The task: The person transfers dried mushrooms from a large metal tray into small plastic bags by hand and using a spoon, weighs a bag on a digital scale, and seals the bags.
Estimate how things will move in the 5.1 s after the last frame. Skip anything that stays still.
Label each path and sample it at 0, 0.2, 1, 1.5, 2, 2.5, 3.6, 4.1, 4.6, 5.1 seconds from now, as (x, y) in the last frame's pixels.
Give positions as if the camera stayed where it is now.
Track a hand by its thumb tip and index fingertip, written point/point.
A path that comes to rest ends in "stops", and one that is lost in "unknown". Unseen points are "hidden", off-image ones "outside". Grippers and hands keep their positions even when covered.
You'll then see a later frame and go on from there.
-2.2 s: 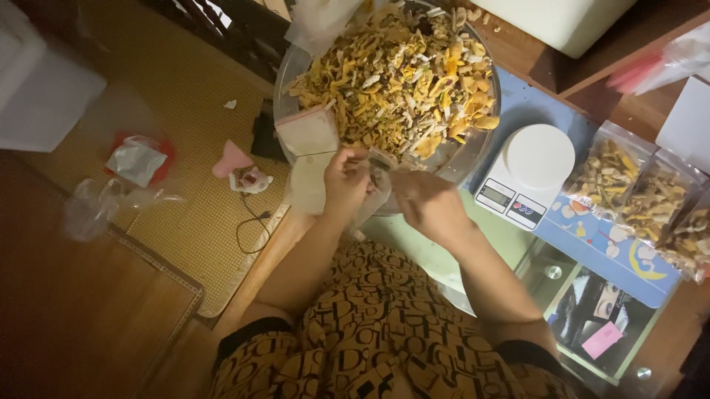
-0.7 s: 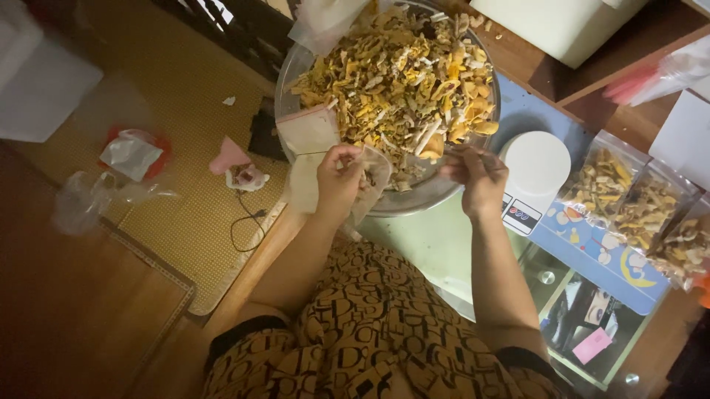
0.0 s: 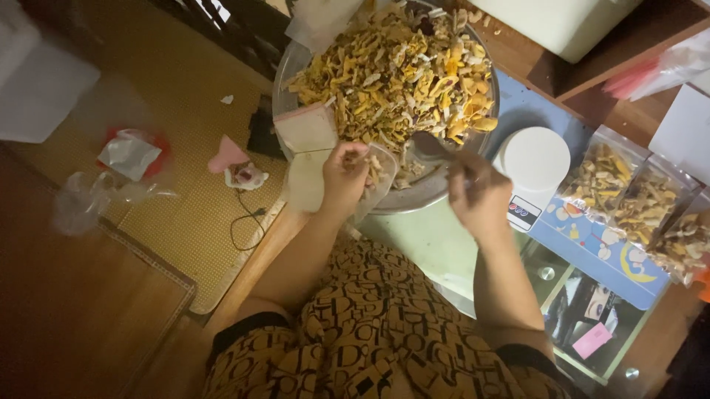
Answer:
small clear zip bag: (374, 180) (364, 179) (359, 183) (368, 180) (346, 177) (333, 181) (376, 184) (362, 177) (352, 182) (360, 180)
metal spoon: (437, 150) (428, 180) (411, 164) (423, 143) (415, 184) (390, 194) (416, 159) (458, 145) (413, 181) (428, 164)
left hand: (363, 162)/(363, 149) (352, 161)/(352, 150) (344, 168)/(345, 158) (354, 164)/(356, 155) (329, 171)/(328, 154) (312, 176)/(309, 159) (364, 161)/(366, 146) (346, 162)/(344, 147) (319, 166)/(311, 156) (342, 169)/(340, 150)
right hand: (450, 165)/(445, 162) (448, 171)/(445, 180) (439, 146)/(432, 152) (460, 138)/(449, 143) (445, 171)/(436, 182) (409, 182)/(409, 189) (441, 148)/(434, 150) (478, 151)/(472, 151) (443, 171)/(441, 171) (470, 163)/(460, 164)

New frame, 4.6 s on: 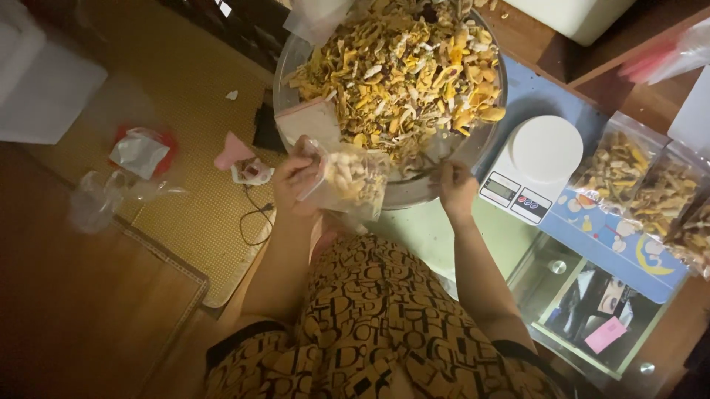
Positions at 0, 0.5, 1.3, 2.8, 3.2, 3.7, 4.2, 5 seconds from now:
small clear zip bag: (351, 180) (359, 177) (380, 186) (520, 142) (521, 146) (532, 144) (499, 186) (457, 217)
metal spoon: (415, 175) (429, 159) (441, 180) (433, 174) stops
left hand: (317, 163)/(308, 154) (341, 165)/(338, 147) (375, 174)/(369, 146) (397, 194)/(402, 173) (396, 199)/(407, 179) (396, 201)/(407, 183) (426, 184)/(431, 156) (441, 209)/(457, 206)
right hand: (446, 163)/(444, 163) (472, 156)/(463, 157) (445, 185)/(446, 176) (519, 178)/(532, 168) (517, 200)/(527, 183) (536, 185)/(535, 186) (526, 196)/(516, 186) (459, 219)/(465, 195)

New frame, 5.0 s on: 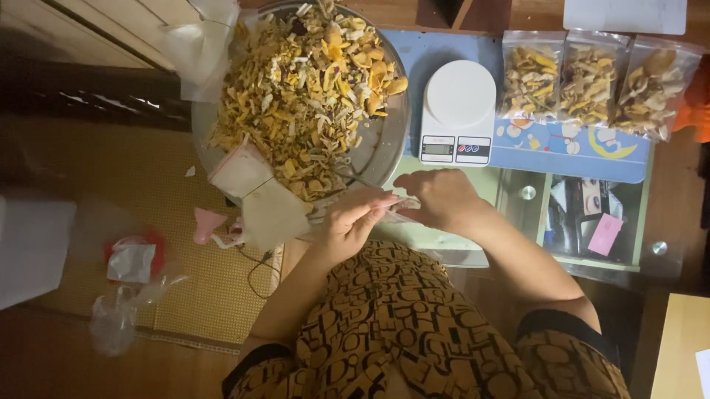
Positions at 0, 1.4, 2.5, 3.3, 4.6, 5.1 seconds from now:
small clear zip bag: (399, 211) (400, 228) (401, 231) (400, 232) (392, 234) (393, 237)
left hand: (379, 210)/(392, 201) (385, 218)/(386, 210) (377, 229)/(376, 222) (385, 226)/(387, 218) (378, 231)/(378, 231) (391, 232)/(387, 227)
right hand: (405, 211)/(400, 186) (415, 212)/(417, 207) (415, 219)/(418, 216) (410, 221)/(413, 221) (424, 225)/(421, 224) (407, 226)/(402, 229)

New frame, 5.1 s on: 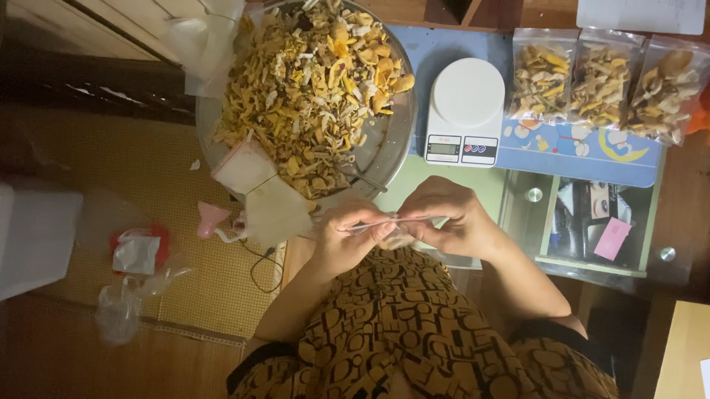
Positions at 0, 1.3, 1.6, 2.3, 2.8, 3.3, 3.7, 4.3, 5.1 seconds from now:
small clear zip bag: (394, 233) (378, 175) (382, 181) (377, 188) (378, 193) (384, 209) (390, 219) (393, 224) (394, 226)
left hand: (392, 227)/(389, 222) (391, 205)/(380, 179) (389, 210)/(383, 185) (383, 206)/(375, 187) (372, 184)/(371, 176) (371, 196)/(372, 188) (374, 210)/(375, 197) (381, 216)/(382, 203) (380, 218)/(380, 208)
right hand: (409, 222)/(403, 225) (392, 218)/(395, 183) (388, 229)/(388, 188) (390, 228)/(387, 201) (392, 222)/(388, 205) (399, 229)/(392, 215) (401, 235)/(395, 215) (400, 241)/(399, 227) (402, 243)/(396, 225)

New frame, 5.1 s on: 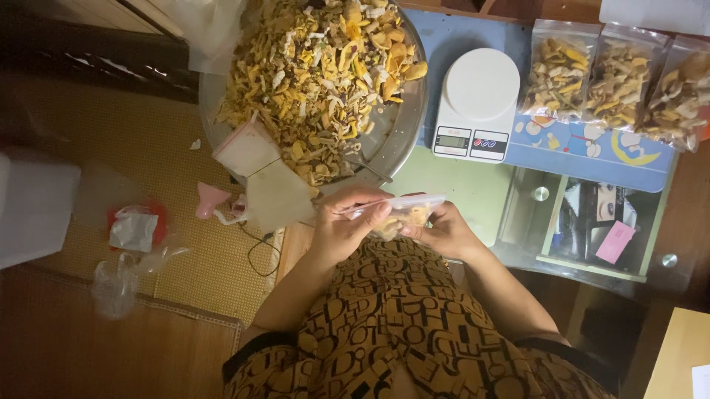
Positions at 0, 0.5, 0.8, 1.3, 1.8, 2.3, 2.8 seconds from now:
small clear zip bag: (398, 217) (399, 219) (401, 187) (392, 174) (382, 169) (374, 165) (387, 168)
left hand: (385, 209)/(386, 198) (385, 211)/(388, 197) (396, 215)/(389, 176) (403, 202)/(387, 172) (401, 190)/(392, 168) (391, 171)/(386, 160) (379, 158)/(383, 163)
right hand: (405, 234)/(400, 215) (404, 236)/(400, 218) (412, 212)/(406, 199) (403, 179)/(409, 180) (394, 205)/(402, 183) (387, 204)/(392, 175) (413, 190)/(419, 181)

